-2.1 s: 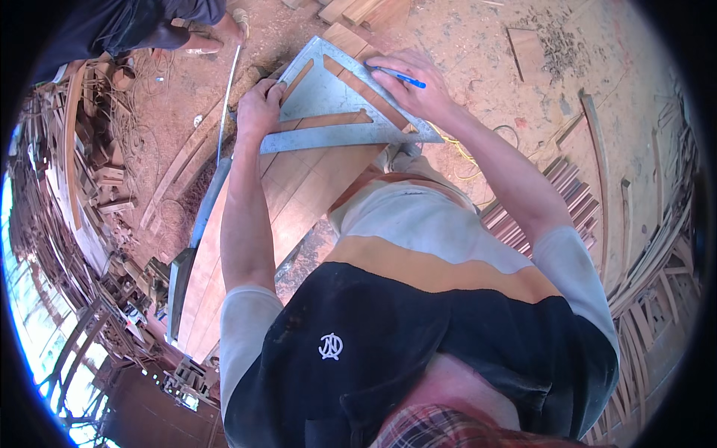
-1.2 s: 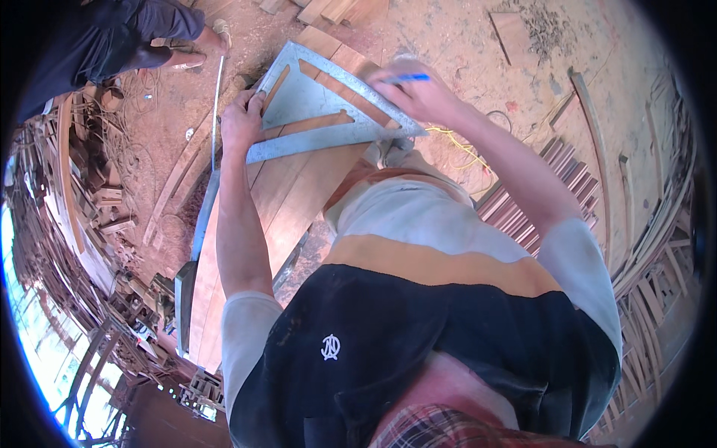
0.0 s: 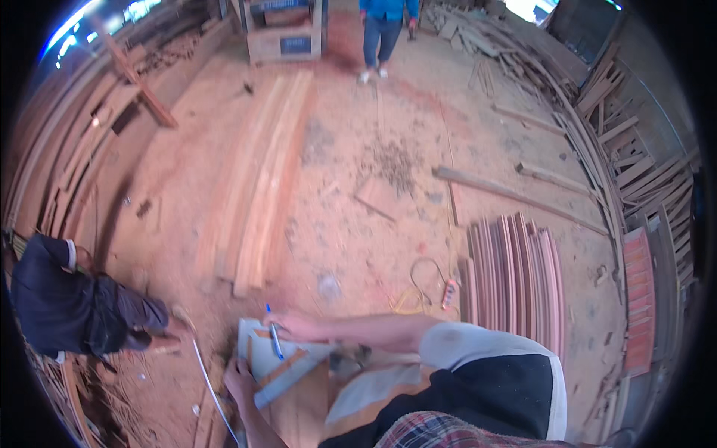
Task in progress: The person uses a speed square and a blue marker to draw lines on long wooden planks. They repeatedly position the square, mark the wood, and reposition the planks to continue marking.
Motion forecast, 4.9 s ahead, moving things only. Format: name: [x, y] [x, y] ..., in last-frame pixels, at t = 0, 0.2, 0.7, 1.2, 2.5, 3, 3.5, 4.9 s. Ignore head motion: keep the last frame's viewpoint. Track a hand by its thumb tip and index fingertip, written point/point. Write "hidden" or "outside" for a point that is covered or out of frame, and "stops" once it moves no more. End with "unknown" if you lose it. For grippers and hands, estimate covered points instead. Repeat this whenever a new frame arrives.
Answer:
large metal speed square: [274, 358] [273, 353] [264, 371] [275, 423] outside outside hidden hidden
blue ballpoint pen: [274, 332] [278, 330] [306, 317] [443, 212] hidden hidden hidden hidden
left hand: [241, 361]/[241, 362] [244, 358]/[244, 359] [235, 390]/[234, 391] outside outside outside unknown
right hand: [275, 332]/[267, 322] [280, 331]/[271, 323] [306, 324]/[295, 309] [447, 242]/[400, 181] unknown

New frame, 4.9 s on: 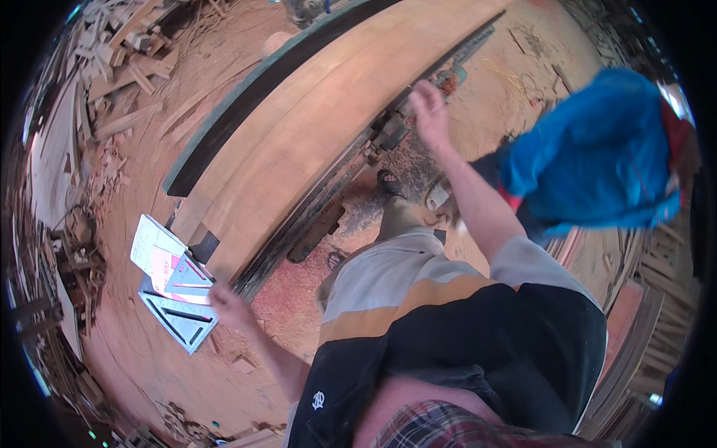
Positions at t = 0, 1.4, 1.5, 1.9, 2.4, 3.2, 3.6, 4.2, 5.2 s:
long wooden plank: [330, 134] [431, 53] [430, 51] [430, 48] [427, 40] [436, 27] [445, 17] [440, 26] [472, 29]
long wooden plank: [310, 110] [389, 58] [386, 58] [378, 64] [367, 68] [366, 37] stops
long wooden plank: [291, 90] [375, 39] [371, 39] [362, 45] [351, 49] [352, 23] stops
left hand: [220, 288]/[217, 287] [364, 106]/[365, 122] [361, 109]/[361, 124] [353, 114]/[352, 128] [346, 104]/[344, 118] [453, 86]/[454, 93] [457, 20]/[458, 33] [446, 22]/[446, 33] [496, 22]/[489, 32]
right hand: [412, 96]/[419, 85] [459, 21]/[477, 33] [458, 22]/[476, 34] [458, 21]/[475, 34] [451, 16]/[469, 31] [526, 160]/[524, 165] [541, 143]/[537, 147] [541, 34]/[537, 35] [512, 2]/[504, 3]

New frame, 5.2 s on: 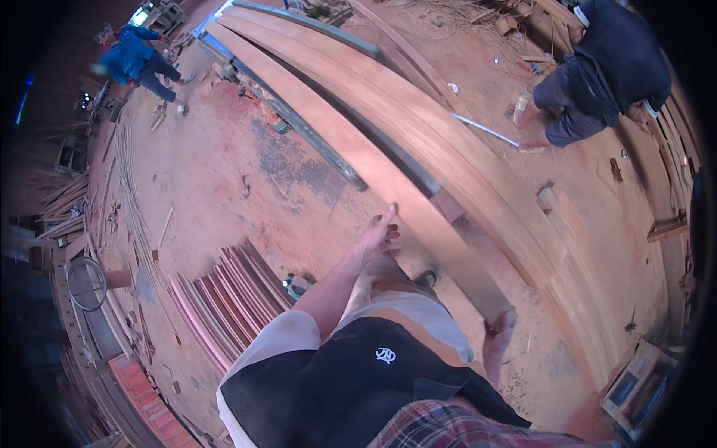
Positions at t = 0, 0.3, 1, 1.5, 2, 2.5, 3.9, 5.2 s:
long wooden plank: [364, 162] [361, 173] [378, 195] [363, 182] [350, 182] [351, 181] [362, 141] [362, 141]
long wooden plank: [406, 125] [406, 125] [406, 125] [424, 154] [411, 162] [408, 168] [384, 113] [384, 113]
left hand: [392, 208]/[392, 216] [403, 216]/[402, 217] [410, 223]/[394, 220] [416, 222]/[394, 213] [414, 218]/[395, 214] [414, 218]/[400, 215] [377, 307]/[370, 307] [388, 332]/[384, 311]
right hand: [508, 314]/[511, 306] [472, 333]/[501, 316] [522, 314]/[504, 310] [536, 268]/[526, 259] [517, 293]/[520, 274] [546, 306]/[533, 294] [535, 312]/[539, 305] [489, 329]/[486, 316]

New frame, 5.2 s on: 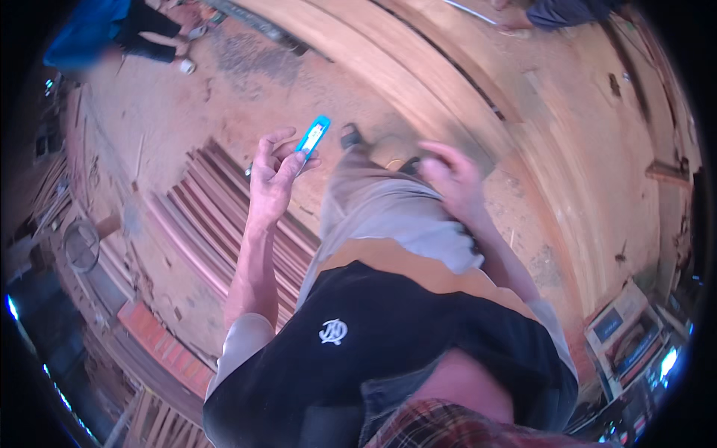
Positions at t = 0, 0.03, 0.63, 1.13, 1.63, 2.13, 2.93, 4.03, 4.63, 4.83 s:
blue correction pen: [314, 137] [323, 133] outside outside outside outside outside outside [301, 65] [373, 131]
small white pen cap: hidden hidden [250, 134] [229, 104] [198, 98] [200, 84] [203, 80] [209, 89] [232, 9] [296, 7]
left hand: [303, 165]/[298, 141] [308, 155]/[299, 128] [248, 123]/[259, 140] [229, 97]/[235, 109] [198, 92]/[205, 102] [200, 78]/[204, 91] [202, 73]/[205, 88] [208, 82]/[211, 96] [232, 11]/[233, 16] [297, 9]/[301, 12]
right hand: [433, 165]/[428, 149] [411, 166]/[404, 147] outside outside outside outside outside outside [291, 63]/[295, 62] [369, 121]/[369, 118]

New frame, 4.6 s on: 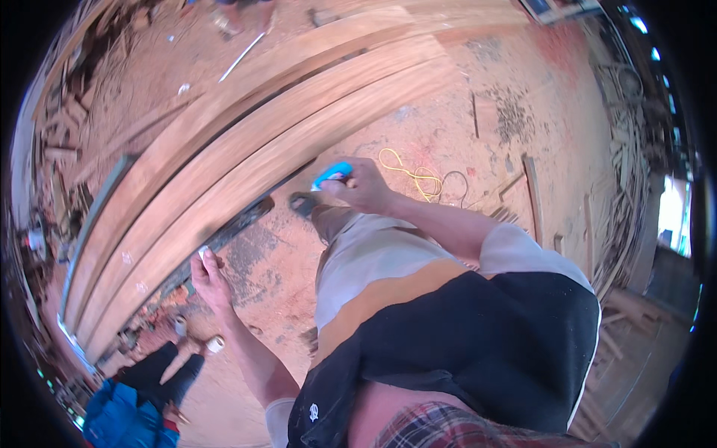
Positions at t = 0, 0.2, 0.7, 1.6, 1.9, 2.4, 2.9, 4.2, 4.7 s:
blue correction pen: [332, 176] [411, 133] [429, 59] [418, 63] [417, 60] [416, 63] [422, 65] [433, 80] [436, 83]
small white pen cap: [205, 253] [249, 172] [324, 71] [318, 74] stops
left hand: [209, 253]/[214, 255] [254, 171]/[256, 171] [334, 68]/[322, 72] [328, 71]/[313, 74] [329, 71]/[313, 74] [332, 69]/[314, 72] [332, 68]/[314, 74] stops
right hand: [325, 185]/[323, 183] [402, 133]/[398, 134] [428, 57]/[421, 62] [416, 58]/[406, 63] [416, 56]/[405, 59] [414, 58]/[405, 63] [420, 61]/[411, 64] [432, 76]/[426, 82] [434, 78]/[427, 83]

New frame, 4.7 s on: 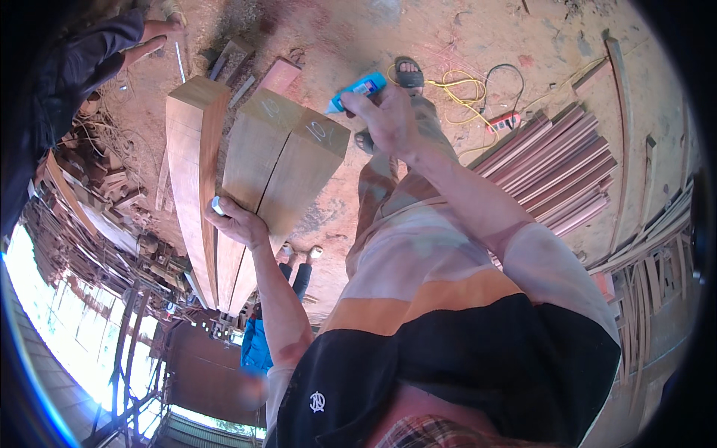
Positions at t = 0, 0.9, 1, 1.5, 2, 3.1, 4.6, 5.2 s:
blue correction pen: [357, 93] [296, 81] [301, 87] [297, 78] [298, 79] [301, 217] hidden hidden
small white pen cap: [217, 205] [217, 206] [217, 206] [217, 207] [216, 209] [276, 262] hidden hidden
left hand: [219, 197]/[219, 200] [220, 199]/[220, 201] [220, 199]/[220, 201] [220, 199]/[220, 202] [219, 200]/[220, 202] [285, 263]/[277, 251] [383, 252]/[378, 246] [393, 247]/[387, 243]
right hand: [343, 97]/[340, 104] [281, 84]/[285, 98] [281, 91]/[289, 96] [284, 85]/[288, 97] [283, 85]/[289, 96] [303, 223]/[286, 214] [355, 266]/[353, 251] [357, 256]/[350, 244]

